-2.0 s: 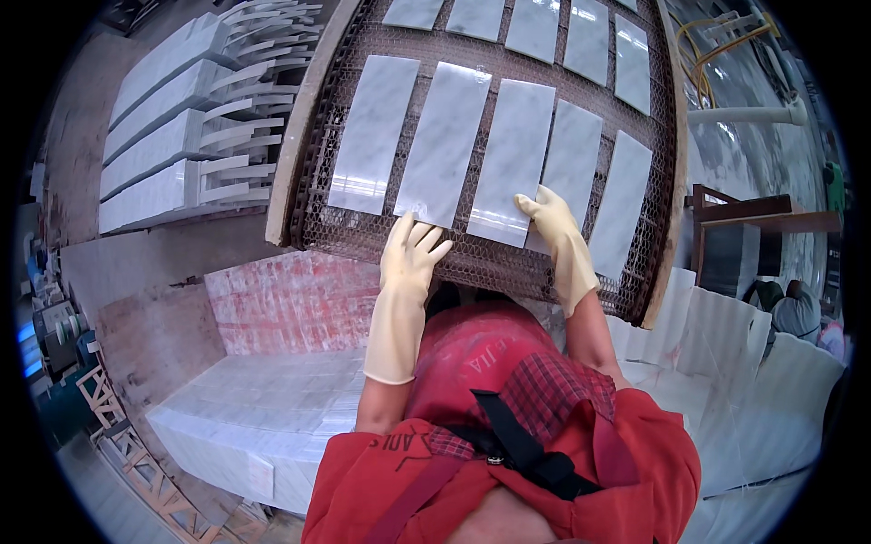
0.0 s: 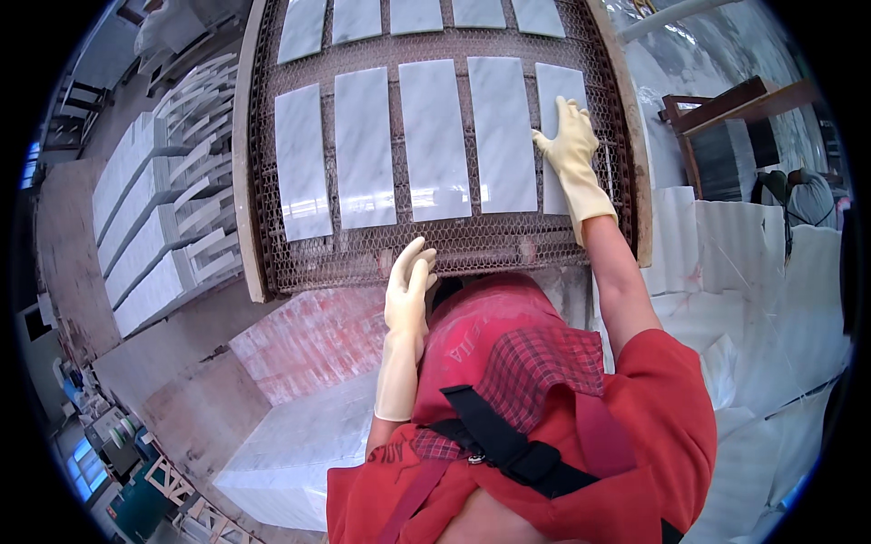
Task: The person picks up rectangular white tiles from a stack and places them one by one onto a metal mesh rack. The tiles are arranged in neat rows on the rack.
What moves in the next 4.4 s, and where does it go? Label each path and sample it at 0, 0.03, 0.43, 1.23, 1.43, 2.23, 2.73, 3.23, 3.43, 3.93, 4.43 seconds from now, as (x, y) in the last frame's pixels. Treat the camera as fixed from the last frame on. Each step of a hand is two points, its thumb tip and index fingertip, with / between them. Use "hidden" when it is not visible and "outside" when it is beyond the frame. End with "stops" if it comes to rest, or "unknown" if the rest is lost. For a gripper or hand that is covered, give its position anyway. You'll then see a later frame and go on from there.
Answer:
left hand: (422, 261)/(419, 241) (424, 262)/(421, 242) (428, 272)/(425, 253) (453, 299)/(470, 303) (452, 322)/(476, 327) (508, 450)/(516, 439) (569, 488)/(570, 474) (531, 513)/(528, 506) (513, 520)/(509, 515) (473, 521)/(470, 515) (422, 498)/(423, 492)
right hand: (535, 135)/(566, 100) (536, 135)/(566, 100) (538, 133)/(566, 96) (482, 214)/(472, 190) (433, 289)/(411, 278) (461, 439)/(448, 433) (550, 498)/(545, 497) (499, 517)/(492, 515) (450, 531)/(441, 530) (409, 532)/(397, 533) (395, 492)/(390, 480)

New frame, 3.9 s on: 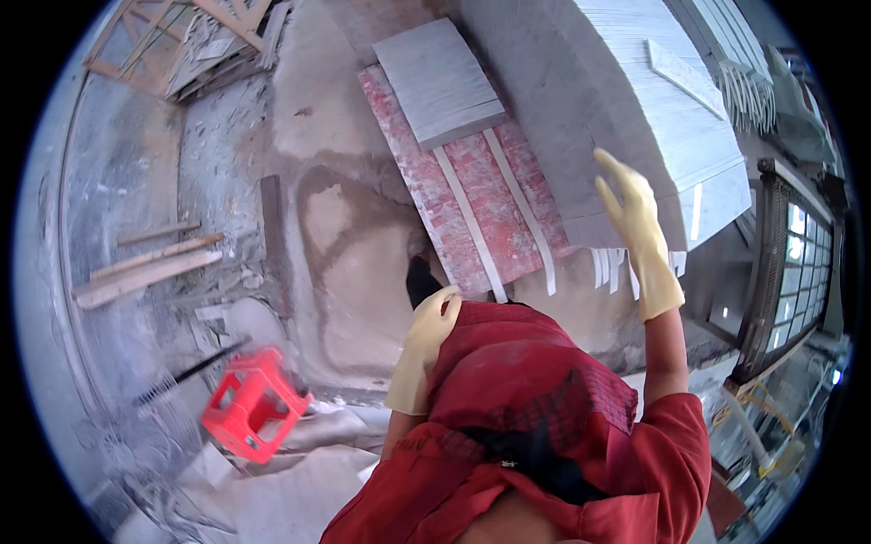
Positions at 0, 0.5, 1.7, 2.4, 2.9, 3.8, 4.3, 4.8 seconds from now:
bundle of white marble tiles: hidden (451, 114) (452, 134) (455, 147) (458, 149) (435, 285) (464, 341) (580, 433)
bundle of white marble tiles: hidden (447, 106) (450, 121) (455, 128) stops
left hand: (455, 297)/(452, 287) (410, 185)/(408, 187) (416, 129)/(406, 132) (409, 140)/(400, 147) (412, 145)/(412, 150) (382, 252)/(389, 269) (414, 254)/(422, 277) (592, 357)/(574, 355)
right hand: (601, 181)/(602, 153) (517, 148)/(523, 144) (496, 114)/(507, 124) (497, 134)/(496, 146) (509, 135)/(493, 139) (511, 263)/(499, 276) (541, 329)/(520, 329) (606, 432)/(585, 420)

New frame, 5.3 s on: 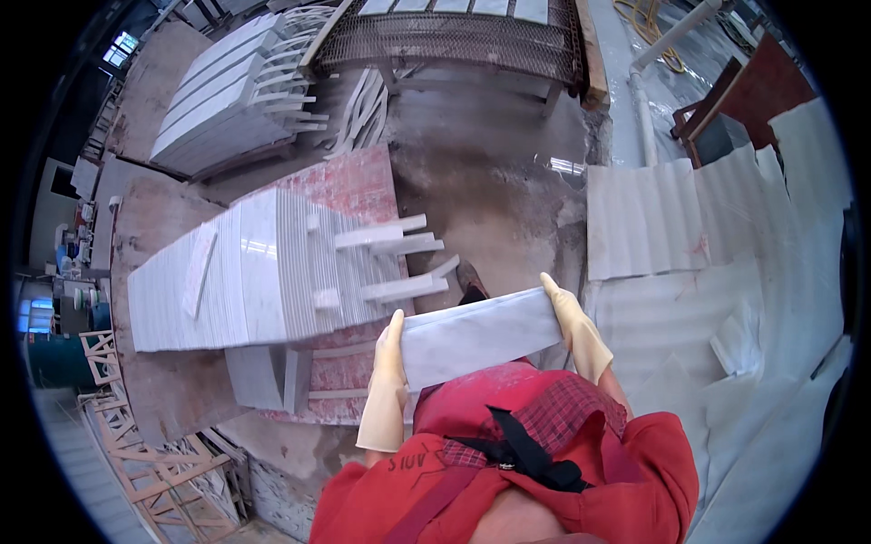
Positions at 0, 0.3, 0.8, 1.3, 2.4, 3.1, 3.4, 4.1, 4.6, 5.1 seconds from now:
bundle of white marble tiles: (480, 337) (478, 228) (445, 117) (441, 74) (438, 56) (427, 69) stops
white marble tile: hidden hidden hidden hidden hidden (462, 52) (488, 51) (537, 72) (538, 54) (538, 54)
left hand: (397, 314)/(415, 319) (388, 209)/(408, 222) (370, 150)/(395, 156) (412, 134)/(405, 142) (406, 80)/(424, 86) (410, 92)/(419, 93) (409, 91)/(419, 93) (407, 92)/(415, 95) (394, 87)/(419, 83) (419, 98)/(428, 97)
right hand: (545, 275)/(529, 297) (532, 161)/(524, 188) (459, 55)/(465, 76) (421, 13)/(426, 23) (458, 47)/(464, 61) (484, 53)/(479, 66) (507, 54)/(500, 70) (553, 84)/(549, 98) (561, 76)/(560, 90) (460, 56)/(461, 73)

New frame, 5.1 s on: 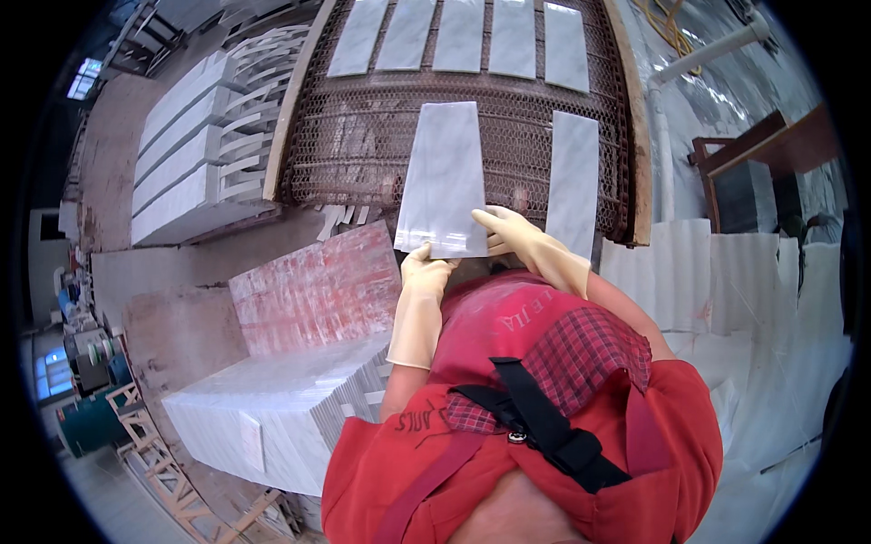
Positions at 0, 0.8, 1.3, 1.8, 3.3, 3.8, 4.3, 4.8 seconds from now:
white marble tile: (456, 178) (511, 167) (511, 165) (513, 128) stops
white marble tile: hidden hidden hidden hidden (378, 174) (334, 146) (341, 146) (338, 139)
white marble tile: hidden hidden hidden hidden (425, 142) (435, 144) (419, 157) (413, 155)
left hand: (422, 243)/(432, 230) (438, 248)/(435, 243) (416, 233)/(427, 223) (411, 228)/(427, 217) (357, 190)/(369, 186) (321, 184)/(330, 179) (315, 194)/(330, 186) (373, 205)/(399, 203)
right hand: (475, 211)/(474, 216) (519, 184)/(509, 200) (531, 200)/(522, 205) (488, 201)/(483, 201) (451, 170)/(445, 175) (457, 175)/(455, 180) (441, 180)/(440, 187) (439, 179)/(434, 187)

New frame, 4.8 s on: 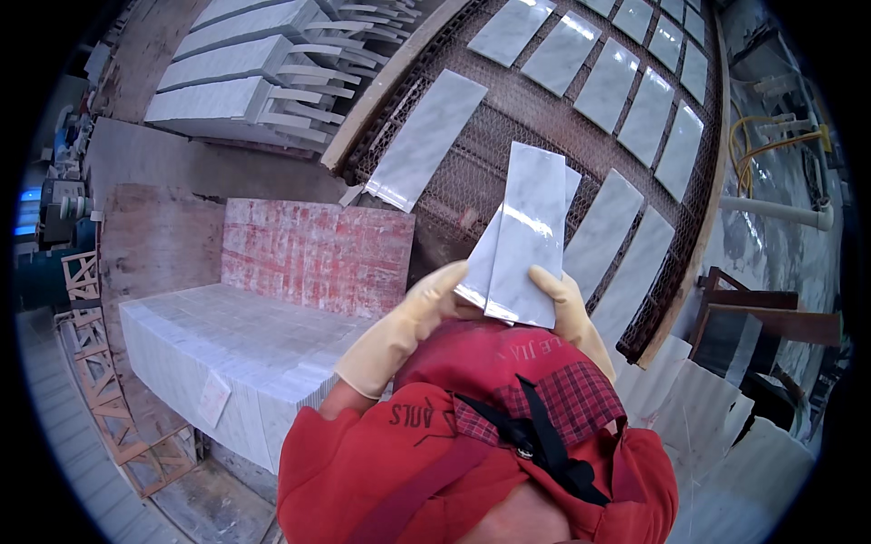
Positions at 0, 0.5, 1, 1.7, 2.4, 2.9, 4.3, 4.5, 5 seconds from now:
white marble tile: (427, 139) (427, 139) (427, 139) (427, 139) (437, 122) (441, 121) (448, 115) stops
white marble tile: (483, 258) (477, 231) (494, 165) (500, 158) (500, 158) (500, 158) (503, 146) stops
white marble tile: (528, 234) (556, 236) (560, 202) (562, 192) (562, 192) (562, 192) (562, 192) (562, 192) (567, 178)
left hand: (463, 260)/(480, 259) (440, 241)/(456, 233) (459, 208)/(468, 200) (437, 212)/(439, 202) (444, 158)/(434, 126) (446, 157)/(439, 116) (500, 188)/(494, 147) (528, 201)/(523, 160) (556, 228)/(555, 184)
right hand: (536, 268)/(519, 261) (570, 258)/(547, 253) (553, 226)/(548, 224) (568, 245)/(571, 233) (622, 269)/(620, 251) (618, 260)/(616, 244) (626, 279)/(625, 264) (619, 272)/(619, 256) (611, 251)/(607, 233)

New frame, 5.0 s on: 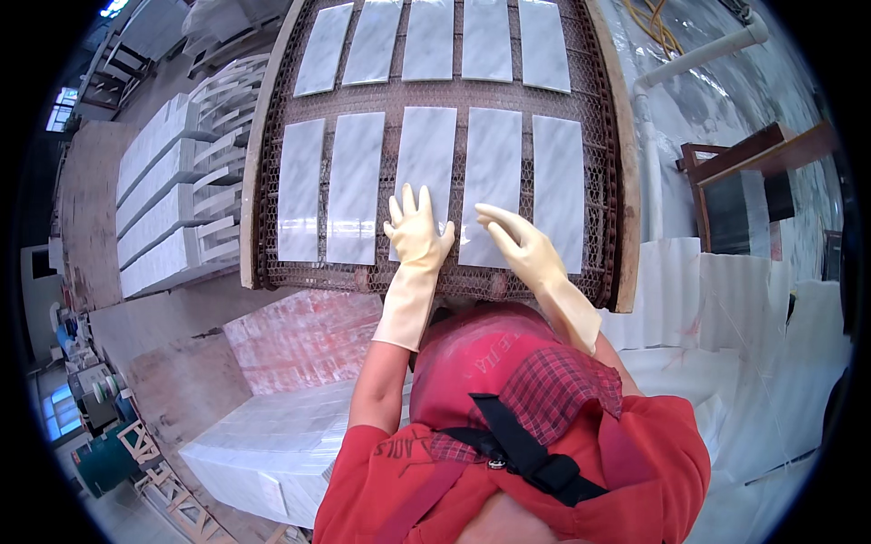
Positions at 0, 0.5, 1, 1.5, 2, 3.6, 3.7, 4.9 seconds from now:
left hand: (450, 226)/(422, 187) (449, 222)/(424, 188) (454, 360)/(443, 353) (516, 482)/(528, 472) (552, 471)/(555, 459) (395, 518)/(393, 515) (390, 517)/(387, 512) (359, 474)/(345, 468)
right hand: (493, 226)/(484, 207) (475, 240)/(462, 224) (430, 334)/(412, 323) (466, 511)/(457, 508) (504, 539)/(503, 537) (315, 511)/(291, 511) (316, 509)/(291, 508) (330, 517)/(303, 509)

